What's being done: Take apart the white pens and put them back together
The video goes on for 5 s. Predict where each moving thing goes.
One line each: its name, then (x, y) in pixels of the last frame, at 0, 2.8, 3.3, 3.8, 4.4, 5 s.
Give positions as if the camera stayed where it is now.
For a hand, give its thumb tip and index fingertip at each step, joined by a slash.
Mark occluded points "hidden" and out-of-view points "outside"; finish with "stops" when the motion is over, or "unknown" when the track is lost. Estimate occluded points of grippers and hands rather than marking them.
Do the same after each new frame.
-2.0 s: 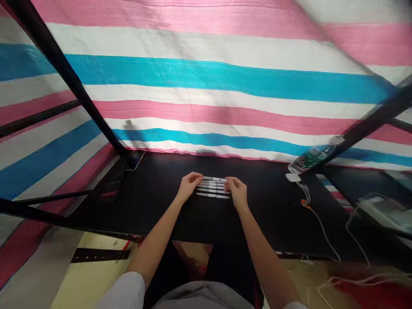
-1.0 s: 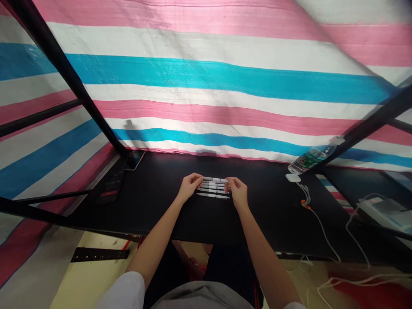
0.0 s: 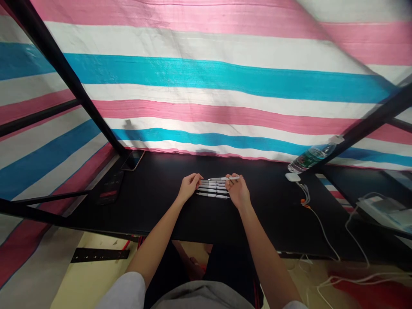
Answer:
white pen: (223, 179) (214, 177) (213, 177) (210, 171) stops
white pen: (212, 183) (214, 182) (213, 181) (210, 174) stops
white pen: (212, 186) (215, 186) (213, 184) (210, 176) stops
white pen: (212, 191) (212, 191) (212, 188) (210, 179) stops
white pen: (213, 196) (213, 196) (212, 191) (210, 181) stops
left hand: (201, 174)/(203, 180) (214, 188)/(214, 174) (210, 195)/(212, 179) (207, 184)/(209, 171) (206, 184)/(206, 170) (200, 183)/(201, 181)

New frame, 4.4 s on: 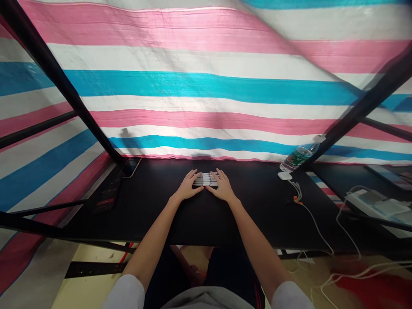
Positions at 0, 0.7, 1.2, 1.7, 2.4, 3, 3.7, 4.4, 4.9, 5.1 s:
left hand: (203, 187)/(202, 174) (197, 186)/(197, 184) (197, 186)/(199, 187) (201, 184)/(202, 184) (204, 186)/(204, 184) (203, 184)/(202, 188) (203, 185)/(202, 186) (196, 177)/(196, 179) (193, 176)/(195, 177) (199, 180)/(200, 180)
right hand: (207, 185)/(211, 172) (222, 184)/(221, 186) (224, 181)/(223, 187) (210, 188)/(208, 184) stops

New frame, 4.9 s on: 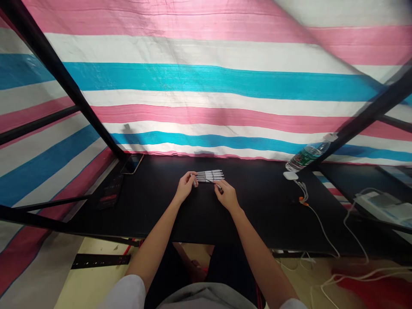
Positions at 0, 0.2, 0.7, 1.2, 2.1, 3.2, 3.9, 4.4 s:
white pen: (210, 181) (210, 182) (211, 184) (218, 181) (228, 182) (224, 179) (218, 186) (217, 186)
left hand: (195, 174)/(197, 175) (201, 179)/(202, 179) (205, 182)/(205, 183) (196, 174)/(196, 176) (197, 174)/(196, 176) (197, 175)/(196, 176) (204, 181)/(204, 182) (200, 178)/(199, 180)
right hand: (216, 185)/(211, 183) (215, 185)/(210, 183) (212, 187)/(207, 184) (218, 182)/(216, 179) (229, 174)/(225, 175) (222, 180)/(223, 178) (214, 186)/(211, 185) (214, 186)/(211, 185)

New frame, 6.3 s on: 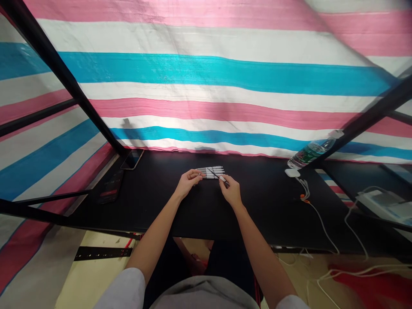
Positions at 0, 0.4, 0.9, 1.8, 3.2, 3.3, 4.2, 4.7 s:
white pen: (221, 179) (221, 179) (222, 178) (222, 179) (220, 179) (219, 179) (215, 177) (212, 178)
left hand: (202, 176)/(202, 173) (197, 171)/(195, 173) (195, 169)/(197, 170) (200, 175)/(200, 172) (200, 174)/(201, 173) (202, 177)/(203, 175) (202, 175)/(202, 175) (204, 178)/(203, 176)

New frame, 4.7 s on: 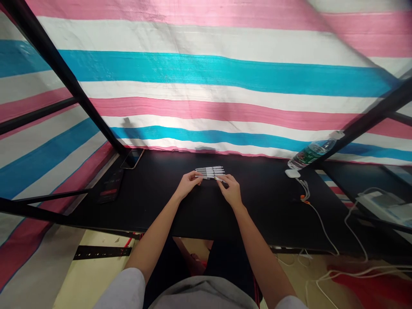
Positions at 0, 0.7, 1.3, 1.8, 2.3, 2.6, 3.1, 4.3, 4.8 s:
white pen: (212, 178) (211, 181) (214, 178) (214, 178) (214, 178) (214, 178) (214, 178) (222, 177) (229, 175)
left hand: (204, 178)/(203, 176) (203, 176)/(203, 176) (203, 175)/(203, 172) (203, 176)/(202, 172) (202, 176)/(200, 169) (201, 175)/(201, 171) (202, 176)/(202, 174) (198, 171)/(202, 174) (190, 166)/(195, 173)
right hand: (219, 179)/(216, 177) (214, 182)/(214, 178) (223, 175)/(222, 177) (224, 174)/(223, 177) (224, 174)/(223, 177) (224, 174)/(223, 177) (224, 175)/(223, 177) (232, 172)/(228, 172) (243, 171)/(236, 175)

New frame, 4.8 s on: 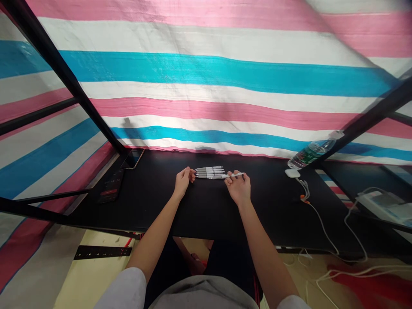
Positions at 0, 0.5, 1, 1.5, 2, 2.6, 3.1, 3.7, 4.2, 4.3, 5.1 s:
white pen: (229, 175) (228, 176) (227, 176) (212, 183) (212, 188) stops
left hand: (190, 166)/(195, 173) (191, 167)/(196, 173) (194, 168)/(198, 174) (207, 184)/(208, 183) (207, 189)/(207, 187) (208, 187)/(207, 186) (197, 177)/(196, 177) (199, 179)/(199, 179) (203, 176)/(202, 179) (202, 175)/(201, 180) (204, 178)/(205, 176)
right hand: (243, 170)/(236, 174) (241, 172)/(236, 175) (240, 172)/(235, 174) (225, 177)/(221, 180) (222, 181)/(218, 184) (226, 179)/(222, 180) (228, 180)/(224, 179) (228, 177)/(225, 176) (229, 173)/(225, 172) (228, 174)/(225, 172) (220, 179)/(217, 176)

